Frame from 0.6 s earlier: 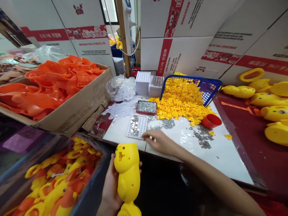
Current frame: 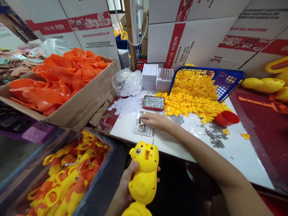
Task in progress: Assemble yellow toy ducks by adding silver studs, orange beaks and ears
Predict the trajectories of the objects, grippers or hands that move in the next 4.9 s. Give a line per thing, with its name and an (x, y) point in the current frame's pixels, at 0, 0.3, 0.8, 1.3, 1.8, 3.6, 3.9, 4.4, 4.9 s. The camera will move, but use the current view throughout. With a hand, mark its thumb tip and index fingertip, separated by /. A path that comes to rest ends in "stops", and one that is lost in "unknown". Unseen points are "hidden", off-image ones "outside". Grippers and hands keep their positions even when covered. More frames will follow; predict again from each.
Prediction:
yellow toy duck with ring handle: (144, 180) (146, 179) (148, 180) (147, 184) (157, 191) (139, 192) (146, 192) (162, 196) (183, 204)
left hand: (138, 160)/(151, 161) (142, 158)/(153, 160) (144, 158)/(150, 154) (143, 159)/(147, 155) (155, 163)/(148, 150) (136, 166)/(140, 152) (145, 171)/(137, 148) (165, 180)/(147, 151) (195, 202)/(175, 159)
right hand: (145, 122)/(142, 125) (144, 119)/(141, 121) (146, 118)/(144, 121) (150, 117)/(145, 120) (165, 157)/(159, 156) (144, 130)/(143, 132) (156, 166)/(153, 168) (166, 168)/(170, 165) (192, 187)/(171, 163)

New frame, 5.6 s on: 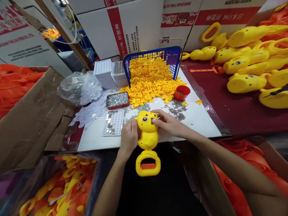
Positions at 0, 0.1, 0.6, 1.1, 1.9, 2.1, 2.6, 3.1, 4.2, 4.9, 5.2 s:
yellow toy duck with ring handle: (148, 138) (149, 134) (150, 132) (152, 139) (153, 147) (154, 147) (153, 146) (157, 149) stops
small yellow battery cover: hidden hidden hidden hidden hidden (164, 98) (152, 122) (155, 128) (154, 127) hidden hidden
left hand: (135, 118)/(137, 129) (134, 117)/(136, 128) (136, 117)/(132, 116) (151, 132)/(153, 120) (150, 137)/(151, 129) (151, 137)/(151, 129) (152, 137)/(144, 122) (154, 139)/(148, 123) (151, 135)/(155, 125) (152, 131)/(152, 126) (153, 131)/(151, 125)
right hand: (152, 118)/(149, 112) (156, 110)/(154, 104) (167, 100)/(164, 100) (164, 98)/(164, 98) (166, 100)/(162, 104) (165, 100)/(162, 102) (159, 124)/(150, 124) (160, 134)/(151, 129) (163, 117)/(156, 115) (155, 122)/(155, 125) (156, 125)/(155, 129)

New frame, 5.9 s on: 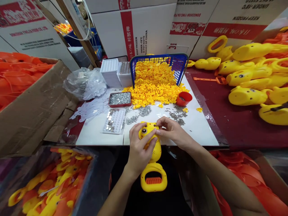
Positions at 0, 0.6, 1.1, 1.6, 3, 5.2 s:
yellow toy duck with ring handle: (154, 151) (152, 151) (151, 151) (153, 151) (172, 151) (168, 150)
grey electric screwdriver: (281, 107) (281, 107) outside outside (271, 107) hidden
left hand: (153, 137)/(156, 130) (149, 139)/(155, 132) (147, 137)/(153, 128) (149, 136)/(156, 128) (173, 136)/(178, 130) (167, 134)/(172, 129)

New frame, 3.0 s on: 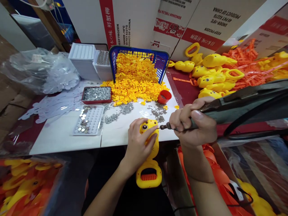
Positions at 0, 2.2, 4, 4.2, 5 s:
yellow toy duck with ring handle: (152, 148) (148, 147) (141, 148) (141, 152) (130, 159)
grey electric screwdriver: (238, 107) hidden (281, 86) stops
left hand: (154, 133)/(158, 127) (148, 132)/(153, 126) (138, 131)/(132, 119) (141, 134)/(132, 121) (126, 145)/(117, 129)
right hand: (190, 107)/(195, 109) (185, 111)/(179, 106) unknown

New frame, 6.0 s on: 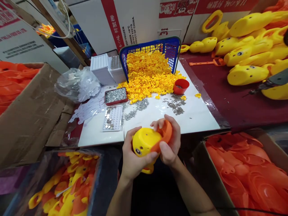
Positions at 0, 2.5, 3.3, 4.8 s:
yellow toy duck with ring handle: (147, 147) (150, 138) (149, 141) (147, 141)
orange lower beak piece: (164, 136) (151, 107) (147, 115) (151, 120)
orange upper beak piece: hidden (86, 121) (131, 121) (129, 119)
left hand: (159, 152)/(142, 130) (84, 125)/(94, 113) (137, 114)/(133, 110) (139, 131)/(133, 119)
right hand: (157, 140)/(162, 113) (152, 117)/(145, 116) (147, 126)/(141, 119) (148, 135)/(146, 121)

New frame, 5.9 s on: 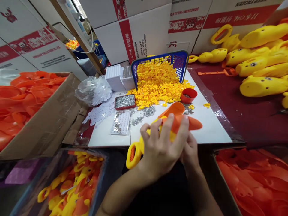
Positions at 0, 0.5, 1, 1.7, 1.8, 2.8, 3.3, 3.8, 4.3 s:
yellow toy duck with ring handle: (145, 142) (151, 125) (155, 125) stops
grey electric screwdriver: hidden hidden outside hidden hidden hidden hidden hidden (258, 56)
orange lower beak piece: (173, 112) (165, 103) (162, 102) stops
orange upper beak piece: (189, 124) (176, 111) (175, 105) (175, 105) (175, 105) (175, 105) (175, 105) (175, 105) (173, 109)
left hand: (179, 137)/(188, 121) (177, 123)/(183, 110) (137, 124)/(139, 121) (135, 119)/(137, 119) (136, 118)/(137, 118) (182, 143)/(181, 145) (183, 144)/(181, 146) (172, 138)/(173, 139) (159, 106)/(162, 108)

